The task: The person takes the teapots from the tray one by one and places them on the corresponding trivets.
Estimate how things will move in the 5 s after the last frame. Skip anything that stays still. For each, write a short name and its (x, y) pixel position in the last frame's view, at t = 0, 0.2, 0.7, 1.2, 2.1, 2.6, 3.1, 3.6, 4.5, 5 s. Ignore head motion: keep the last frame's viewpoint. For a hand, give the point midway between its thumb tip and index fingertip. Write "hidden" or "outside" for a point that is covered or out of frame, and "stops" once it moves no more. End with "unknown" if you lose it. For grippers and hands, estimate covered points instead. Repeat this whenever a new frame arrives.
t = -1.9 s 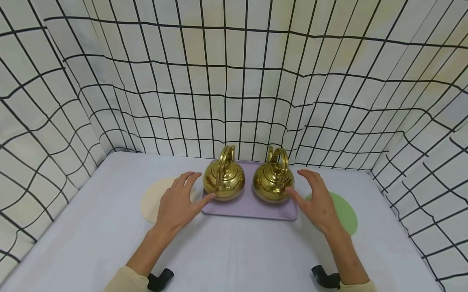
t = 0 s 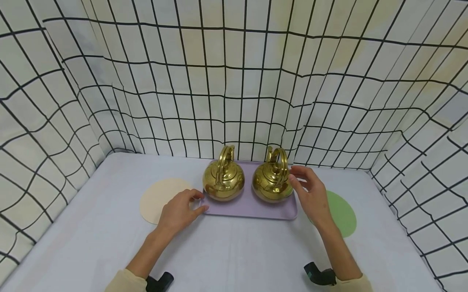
gold metal teapot: (273, 181) (273, 181) (273, 181) (273, 181) (273, 181) (273, 181) (274, 182) (276, 180) (281, 181) (284, 181)

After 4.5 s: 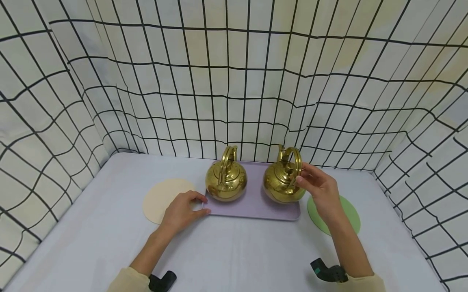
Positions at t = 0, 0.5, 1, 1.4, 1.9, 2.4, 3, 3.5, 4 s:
gold metal teapot: (284, 182) (286, 181) (290, 182) (295, 182) (303, 183) (310, 185) (314, 186) (320, 189) (323, 190)
right hand: (287, 170) (291, 171) (295, 171) (300, 171) (310, 172) (317, 174) (322, 176) (328, 179) (330, 179)

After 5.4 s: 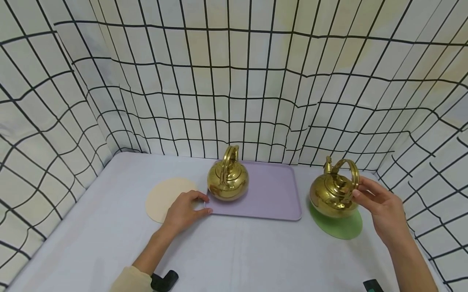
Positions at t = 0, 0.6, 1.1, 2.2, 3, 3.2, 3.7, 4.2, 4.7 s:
gold metal teapot: (334, 195) (338, 197) (342, 201) (341, 204) stops
right hand: (341, 184) (346, 187) (350, 191) (351, 195) (353, 198) (353, 198) (354, 197) (356, 183) (347, 181)

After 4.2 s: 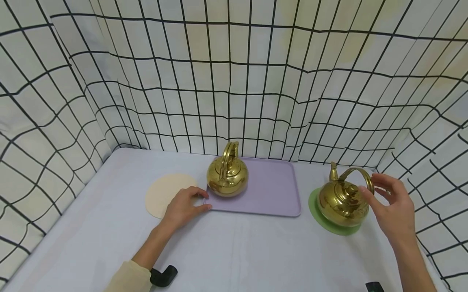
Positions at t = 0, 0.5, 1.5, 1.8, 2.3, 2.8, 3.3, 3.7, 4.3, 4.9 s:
right hand: (356, 180) (347, 178) (305, 184) (296, 187) (286, 190) (280, 195) (274, 201) (270, 204) (268, 209) (269, 210)

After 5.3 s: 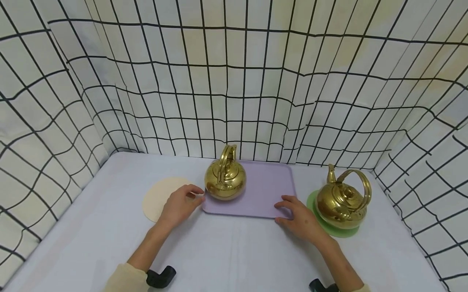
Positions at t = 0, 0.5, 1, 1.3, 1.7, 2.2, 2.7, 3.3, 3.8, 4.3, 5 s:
left hand: (195, 194) (196, 178) (202, 175) (204, 173) (207, 170) (210, 169) (211, 169) (212, 168) (212, 165) (214, 163) (216, 161)

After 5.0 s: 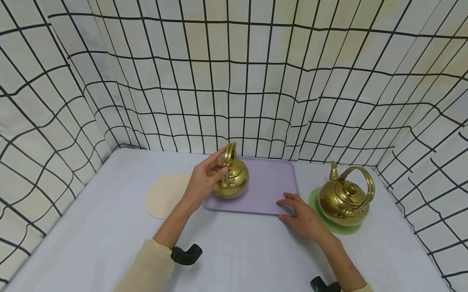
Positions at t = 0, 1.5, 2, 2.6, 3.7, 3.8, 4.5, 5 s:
gold metal teapot: (229, 176) (227, 174) (224, 172) (219, 172) (212, 171) (210, 171) (205, 170) (201, 171)
left hand: (218, 158) (213, 156) (210, 155) (205, 154) (194, 151) (193, 150) (189, 148) (185, 150)

